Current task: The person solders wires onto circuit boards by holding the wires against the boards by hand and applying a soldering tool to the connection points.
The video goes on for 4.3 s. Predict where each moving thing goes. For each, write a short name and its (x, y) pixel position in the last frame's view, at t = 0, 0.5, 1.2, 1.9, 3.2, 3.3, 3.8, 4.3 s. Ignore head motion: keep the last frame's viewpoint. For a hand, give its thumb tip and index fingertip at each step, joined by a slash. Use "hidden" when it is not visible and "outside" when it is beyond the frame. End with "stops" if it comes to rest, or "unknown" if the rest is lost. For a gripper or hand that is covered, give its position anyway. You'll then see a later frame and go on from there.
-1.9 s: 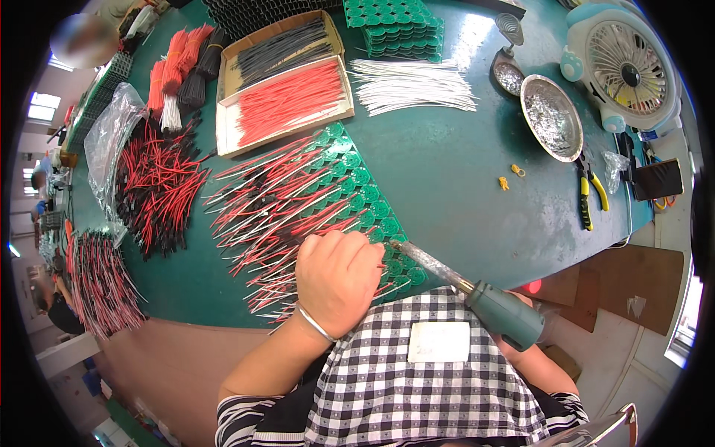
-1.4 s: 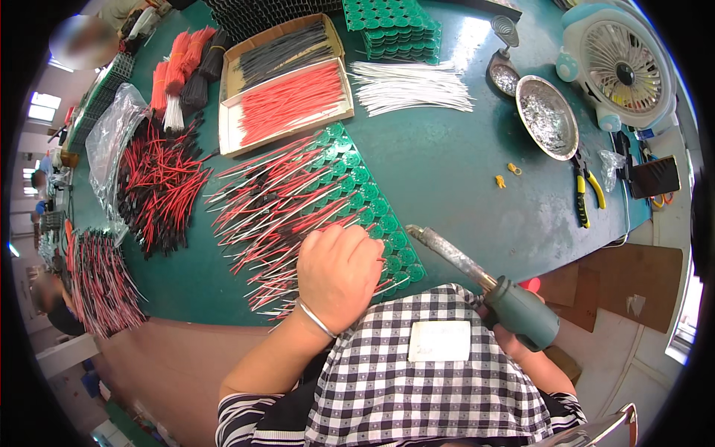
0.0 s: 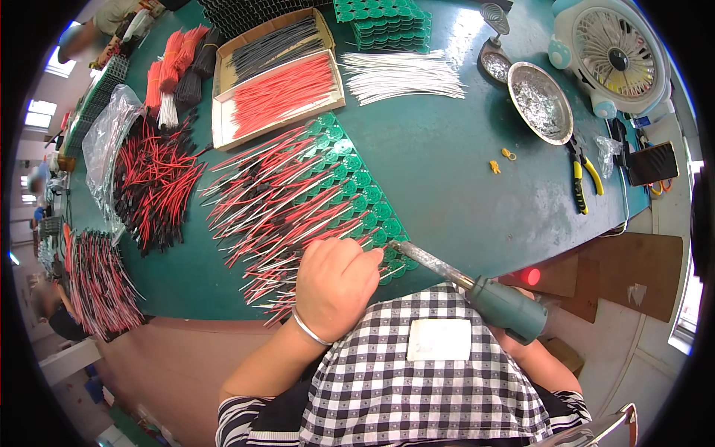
green soldering gun: (493, 298) (509, 306) (494, 302) (529, 278) (534, 273) (528, 284) (508, 305) (497, 308)
left hand: (369, 265)/(377, 256) (369, 263)/(377, 255) (372, 257)/(373, 260) (385, 257)/(378, 257) (307, 231)/(305, 223) (358, 261)/(363, 254) (374, 276)/(387, 270) (376, 273)/(388, 267)
right hand: (482, 317)/(475, 301) (486, 322)/(481, 298) (479, 323)/(476, 305) (507, 317)/(499, 271) (513, 313)/(505, 273) (508, 327)/(502, 284) (494, 335)/(489, 310) (490, 332)/(483, 317)

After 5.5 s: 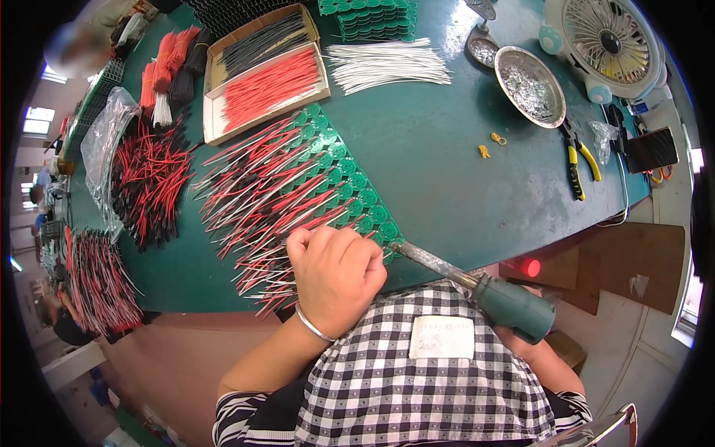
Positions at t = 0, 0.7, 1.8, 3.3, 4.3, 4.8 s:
green soldering gun: (498, 296) (522, 292) (572, 259) (553, 176) (513, 129) (492, 160)
right hand: (486, 322)/(481, 305) (491, 330)/(493, 286) (549, 293)/(546, 258) (538, 218)/(531, 182) (511, 165)/(502, 141) (490, 196)/(480, 166)

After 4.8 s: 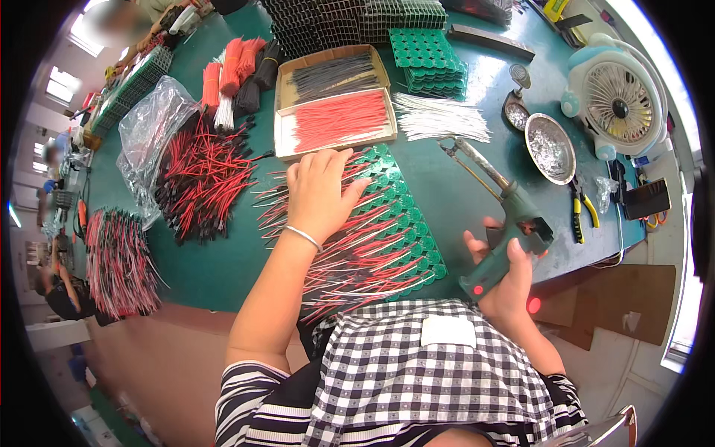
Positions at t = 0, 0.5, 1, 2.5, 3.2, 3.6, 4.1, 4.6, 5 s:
green soldering gun: (517, 210) (535, 192) (535, 175) (472, 143) (550, 166) (527, 201) (501, 229) (491, 232) (519, 223)
small bunch of red wires: hidden hidden hidden (441, 241) (268, 140) (379, 175) hidden hidden hidden
left hand: (361, 182)/(346, 152) (354, 157)/(349, 139) (361, 126)/(361, 118) (435, 247)/(428, 249) (342, 184)/(352, 176) (368, 182)/(375, 173) (374, 182)/(382, 176) stops
right hand: (514, 239)/(506, 214) (534, 222)/(523, 201) (534, 206)/(518, 189) (463, 186)/(471, 151) (539, 207)/(529, 178) (527, 225)/(505, 210) (496, 265)/(483, 231) (488, 269)/(479, 240) (502, 255)/(496, 234)

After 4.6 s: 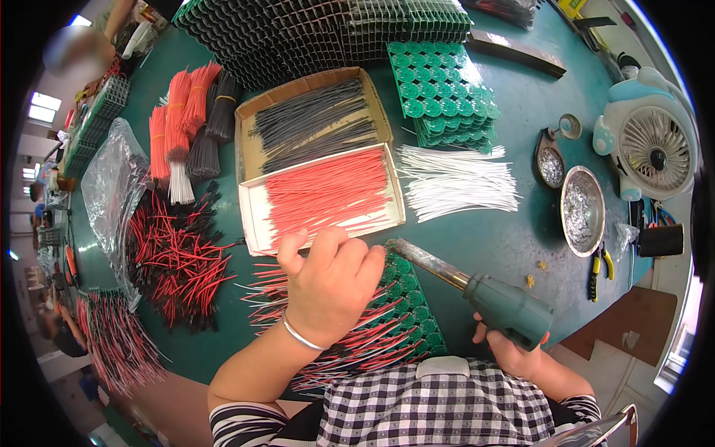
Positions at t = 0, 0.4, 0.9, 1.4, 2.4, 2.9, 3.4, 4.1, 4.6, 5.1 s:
green soldering gun: (493, 299) (523, 295) (512, 314) (498, 317) (511, 332) (500, 332) (517, 333) (507, 342) (502, 341) (525, 345)
left hand: (369, 264)/(377, 253) (370, 264)/(378, 255) (373, 279)/(381, 271) (374, 282)/(383, 272) (380, 296)/(390, 288) (381, 295)/(390, 288) (381, 293)/(390, 289) (387, 308)/(396, 301) stops
right hand: (484, 337)/(479, 309) (499, 330)/(497, 303) (500, 345)/(495, 317) (488, 353)/(487, 321) (499, 358)/(493, 349) (494, 360)/(487, 340) (503, 359)/(498, 341) (496, 366)/(491, 349) (494, 361)/(492, 353) (501, 365)/(498, 351)

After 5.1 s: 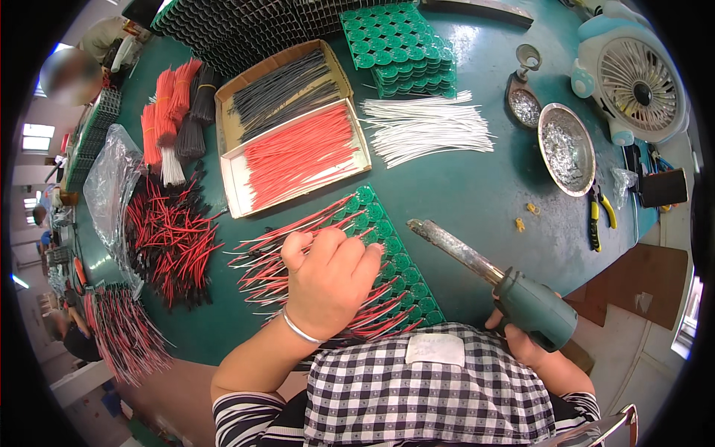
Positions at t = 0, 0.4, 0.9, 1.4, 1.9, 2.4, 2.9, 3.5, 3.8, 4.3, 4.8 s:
green soldering gun: (523, 296) (509, 306) (493, 303) (518, 299) (504, 316) (494, 315) (520, 313) (498, 319) (502, 317) (513, 323) (497, 322)
left hand: (366, 260)/(375, 251) (373, 268)/(380, 262) (374, 270)/(381, 262) (375, 267)/(380, 261) (378, 277)/(390, 271) (379, 276)/(389, 271) (378, 277)/(387, 271) (386, 284)/(394, 284) (385, 282)/(394, 281) (386, 287)/(396, 284) (393, 296)/(399, 288)
right hand: (499, 320)/(494, 305) (492, 330)/(488, 314) (487, 329)/(483, 306) (495, 327)/(495, 307) (487, 340)/(484, 321) (484, 336)/(482, 325) (499, 330)/(495, 317) (490, 340)/(486, 327) (487, 340)/(485, 324) (498, 344)/(496, 318) (487, 341)/(484, 327)

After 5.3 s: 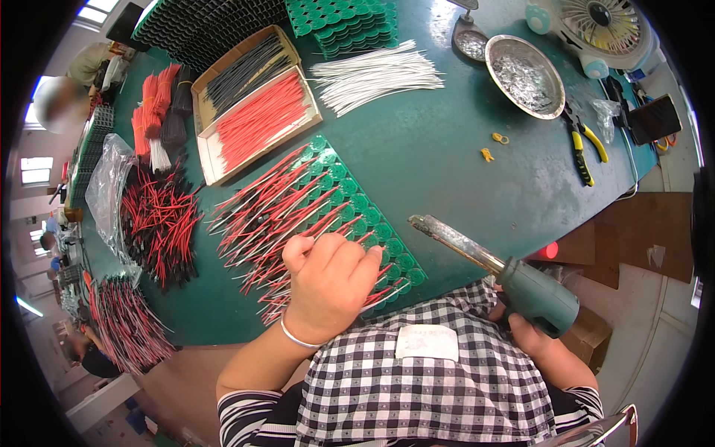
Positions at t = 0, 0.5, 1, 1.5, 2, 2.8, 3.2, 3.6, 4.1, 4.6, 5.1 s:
green soldering gun: (526, 285) (514, 299) (500, 296) (501, 293) (597, 145) (587, 218) (563, 245) (565, 263) (517, 306) (505, 306) (503, 308)
single red wire: hidden hidden hidden hidden hidden hidden hidden (309, 124) (390, 274) stops
left hand: (367, 261)/(375, 255) (374, 266)/(376, 267) (372, 264)/(374, 265) (372, 262)/(375, 264) (377, 268)/(379, 260) (279, 99)/(276, 97) (274, 99)/(272, 93) (298, 138)/(306, 133) (374, 278)/(377, 280) stops
right hand: (503, 318)/(502, 285) (502, 324)/(497, 310) (494, 320)/(488, 306) (494, 317)/(487, 304) (593, 184)/(599, 160) (568, 247)/(578, 210) (543, 278)/(543, 235) (537, 297)/(533, 257) (506, 326)/(500, 319) (496, 327)/(486, 317) (495, 327)/(487, 319)

